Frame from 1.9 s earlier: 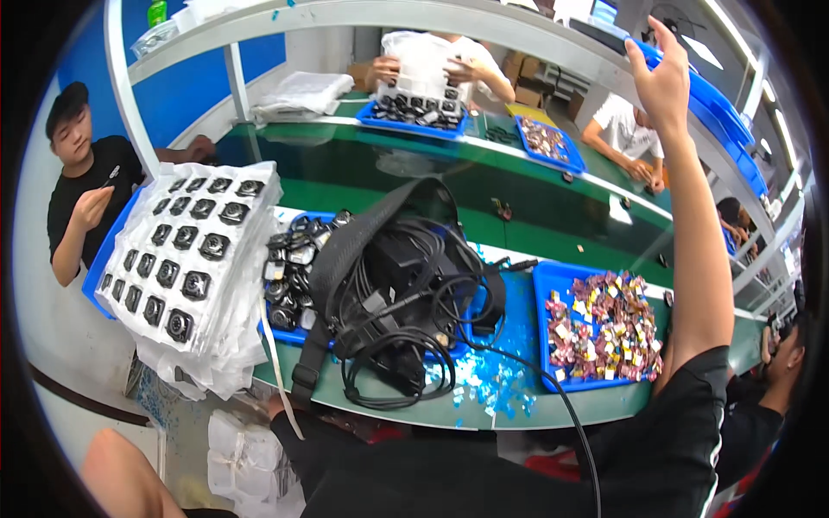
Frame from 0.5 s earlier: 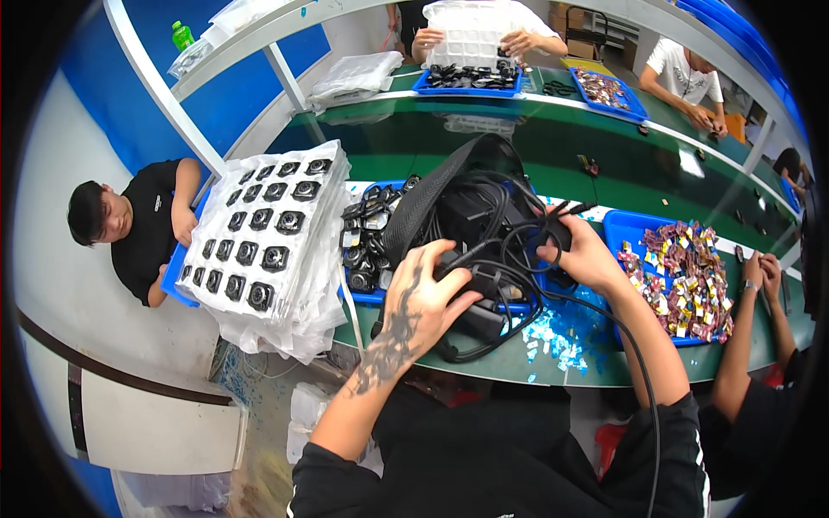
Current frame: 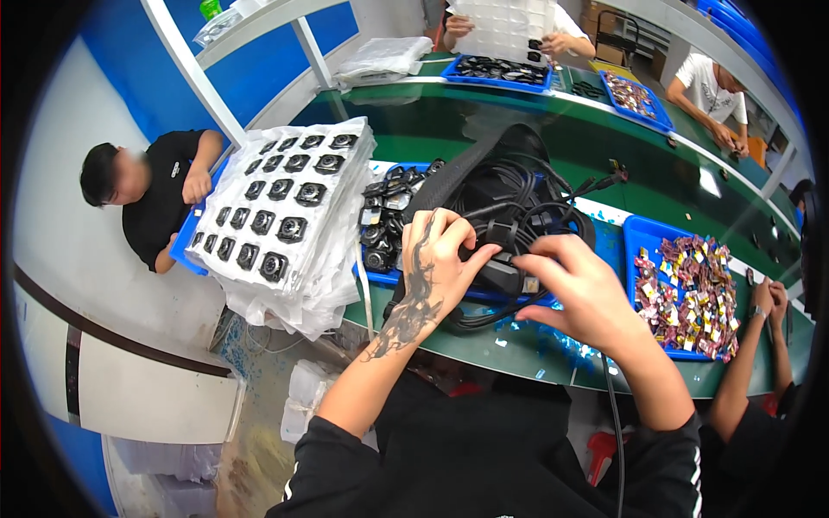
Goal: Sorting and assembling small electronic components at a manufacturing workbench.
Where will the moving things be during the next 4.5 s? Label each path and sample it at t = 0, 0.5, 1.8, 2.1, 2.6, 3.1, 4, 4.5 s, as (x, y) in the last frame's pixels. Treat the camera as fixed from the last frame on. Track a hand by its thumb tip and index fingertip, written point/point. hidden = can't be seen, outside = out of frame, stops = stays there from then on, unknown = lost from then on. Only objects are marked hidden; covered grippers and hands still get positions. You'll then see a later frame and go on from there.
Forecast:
black waist bag: (499, 194) (486, 210) (488, 200) (474, 200) (491, 232) (514, 332) (493, 460) (469, 451)
bundle of black cables with adapter: (508, 253) (485, 237) (496, 217) (481, 211) (490, 221) (532, 319) (491, 468) (474, 466)
left hand: (488, 254)/(466, 248) (423, 209)/(417, 196) (427, 202)/(404, 217) (406, 201)/(384, 210) (412, 197)/(397, 202) (402, 287)/(388, 293) (430, 465)/(416, 461) (367, 465)/(380, 450)
right hand: (530, 316)/(526, 265) (486, 277)/(476, 226) (607, 202)/(592, 222) (624, 228)/(608, 231) (758, 222)/(761, 201) unknown

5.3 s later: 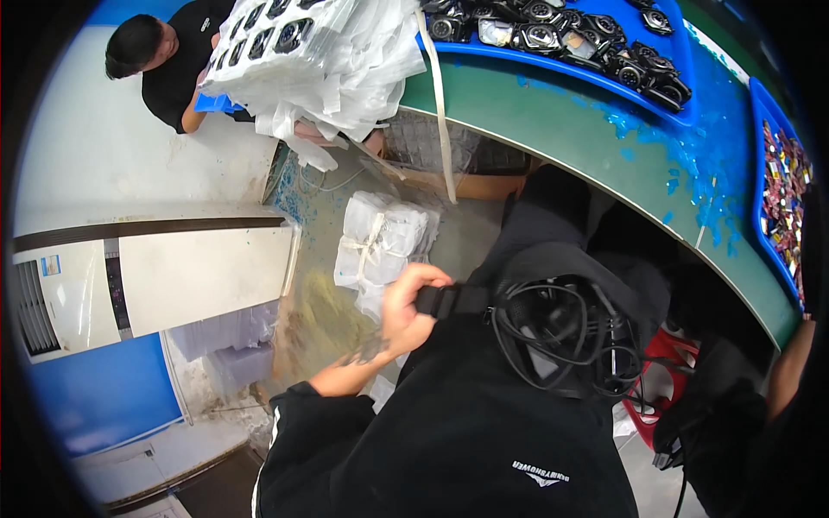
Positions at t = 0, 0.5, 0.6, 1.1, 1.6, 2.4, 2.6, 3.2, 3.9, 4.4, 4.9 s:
black waist bag: (563, 317) (546, 313) (556, 310) (560, 309) (553, 313) (584, 319) (586, 323) (600, 323) (567, 326) (567, 295) (575, 300)
bundle of black cables with adapter: (560, 330) (524, 331) (533, 323) (534, 321) (539, 327) (542, 320) (546, 319) (553, 321) (561, 323) stops
left hand: (442, 296)/(440, 281) (418, 315)/(415, 309) (440, 286)/(437, 279) (426, 299)/(425, 291) (402, 338)/(401, 329) (504, 279)/(502, 256) (495, 253)/(492, 225) (503, 181)/(500, 144) (486, 253)/(477, 207) unknown

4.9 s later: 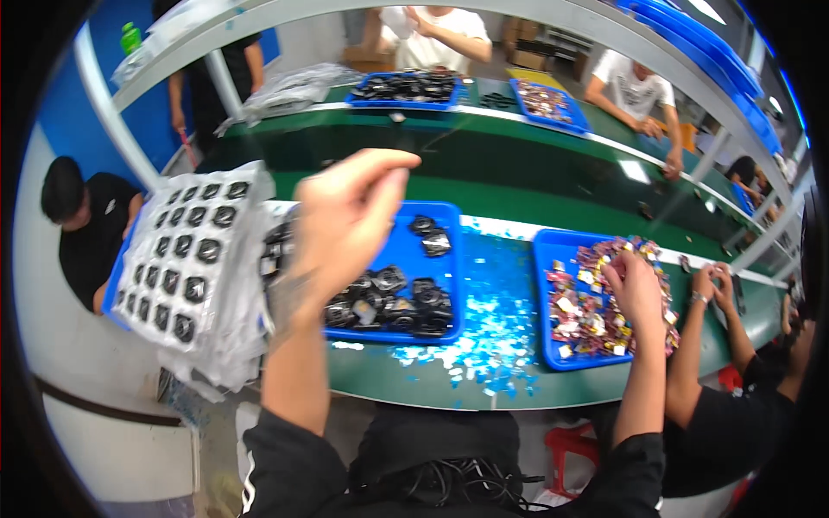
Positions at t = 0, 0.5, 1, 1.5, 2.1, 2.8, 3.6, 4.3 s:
small red circuit board with battery: hidden hidden hidden hidden hidden hidden (586, 271) (536, 273)
left hand: (389, 195)/(400, 173) (452, 210)/(446, 213) (474, 224)/(476, 218) (484, 241)/(485, 229) (489, 248)/(492, 237) (470, 233)/(474, 234) (477, 247)/(481, 231) (500, 284)/(511, 245)
right hand: (605, 276)/(614, 278) (607, 264)/(610, 263) (585, 266)/(591, 263) (631, 257)/(643, 245) (599, 264)/(604, 241) (612, 256)/(615, 250) (588, 281)/(590, 270) (549, 286)/(545, 263)

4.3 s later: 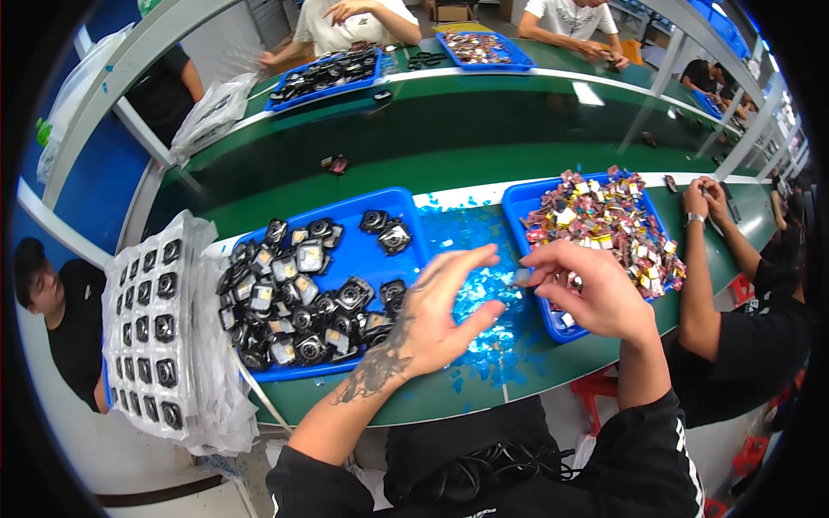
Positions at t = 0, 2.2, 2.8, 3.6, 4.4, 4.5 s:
small red circuit board with battery: (528, 277) (501, 310) (494, 304) (497, 303) (511, 295) (511, 295)
black watch case: hidden hidden (481, 268) (497, 261) (512, 271) (512, 272)
left hand: (486, 301)/(490, 251) (309, 269)/(290, 263) (471, 268)/(467, 253) (492, 286)/(494, 252) (500, 292)/(503, 258) (499, 292)/(502, 258)
right hand: (547, 288)/(537, 263) (524, 298)/(534, 285) (507, 296)/(505, 284) (505, 279)/(505, 269) (511, 280)/(534, 265) (510, 280)/(535, 264)

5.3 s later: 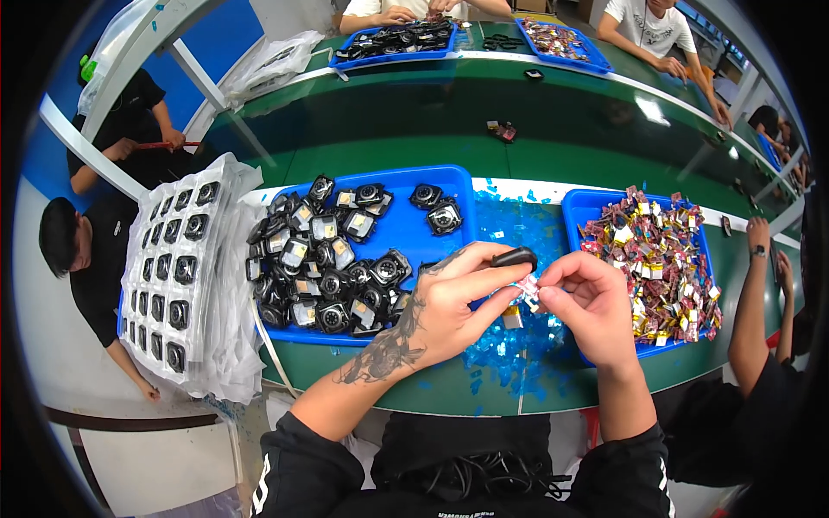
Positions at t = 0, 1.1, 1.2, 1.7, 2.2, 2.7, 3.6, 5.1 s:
small red circuit board with battery: (523, 298) (526, 261) (527, 261) (524, 262) (503, 210) (499, 152) (529, 146) (529, 146)
black watch case: (514, 259) (506, 268) (506, 268) (503, 271) (498, 220) (504, 160) (534, 154) (534, 154)
black watch case: hidden hidden hidden hidden hidden hidden (477, 263) (485, 308)
left hand: (512, 293)/(527, 267) (511, 295)/(517, 256) (511, 294)/(518, 257) (514, 292)/(504, 230) (478, 297)/(477, 252) (501, 375)/(528, 364) (463, 252)/(500, 239) (513, 307)/(514, 296)
right hand: (543, 295)/(542, 281) (532, 282)/(557, 272) (531, 284)/(556, 275) (529, 284)/(551, 279) (528, 225)/(534, 184) (520, 156)/(527, 141) (594, 228)/(605, 207) (526, 291)/(536, 284)

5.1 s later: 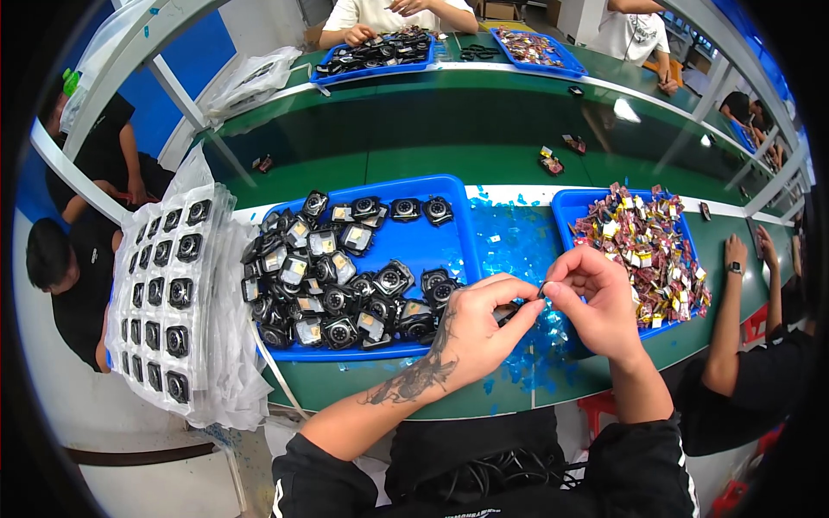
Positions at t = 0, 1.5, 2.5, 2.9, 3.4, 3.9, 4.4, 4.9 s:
black watch case: (508, 311) (509, 314) (514, 275) (534, 275) (549, 271) (554, 278) (544, 266) (548, 276)
small red circuit board with battery: (543, 295) (538, 313) (519, 317) (538, 314) (553, 311) (556, 319) (551, 307) (553, 313)
left hand: (535, 307)/(534, 297) (537, 309)/(539, 310) (507, 267)/(522, 237) (526, 289)/(530, 258) (537, 296)/(541, 260) (539, 303)/(547, 268) (532, 282)/(536, 247) (530, 311)/(558, 284)
right hand: (546, 291)/(554, 283) (550, 305)/(554, 300) (531, 305)/(527, 295) (544, 286)/(547, 275) (554, 291)/(561, 283) (558, 295)/(571, 296) (560, 301)/(577, 275) (560, 319)/(561, 305)

